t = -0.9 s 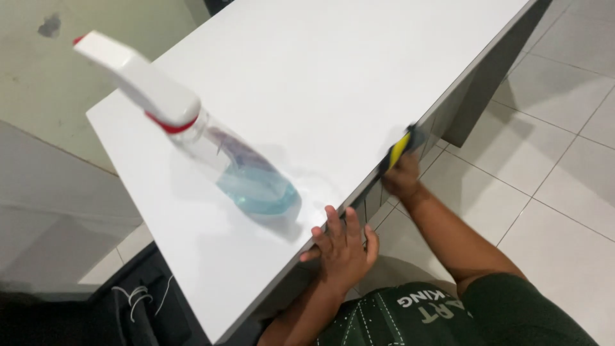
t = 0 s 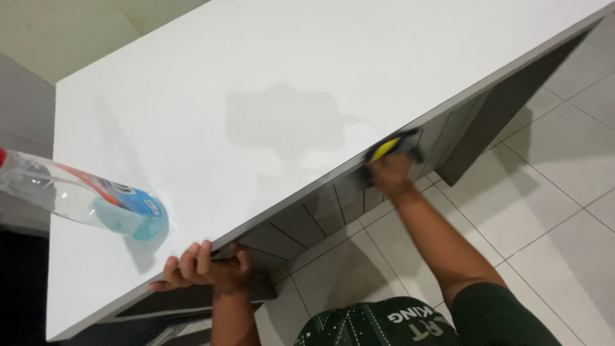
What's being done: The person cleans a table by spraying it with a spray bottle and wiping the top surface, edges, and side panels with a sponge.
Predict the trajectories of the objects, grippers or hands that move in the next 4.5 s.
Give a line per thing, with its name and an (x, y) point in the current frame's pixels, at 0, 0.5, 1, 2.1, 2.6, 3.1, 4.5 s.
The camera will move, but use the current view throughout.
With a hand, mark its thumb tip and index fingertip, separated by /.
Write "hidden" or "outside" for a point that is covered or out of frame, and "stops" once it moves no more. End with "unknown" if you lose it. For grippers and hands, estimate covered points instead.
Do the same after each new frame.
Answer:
gray and yellow cleaning cloth: (389, 154) (501, 109) (330, 157) (361, 119) (440, 86) (338, 128) (242, 230)
left hand: (231, 244)/(212, 244) (272, 218)/(261, 211) (312, 174)/(299, 154) (307, 170)/(299, 148) (307, 172)/(301, 153) (311, 178)/(303, 153) (291, 206)/(268, 204)
right hand: (372, 163)/(367, 162) (478, 128)/(524, 97) (321, 182)/(318, 164) (351, 143)/(354, 115) (451, 91)/(463, 59) (335, 159)/(321, 137) (246, 256)/(225, 259)

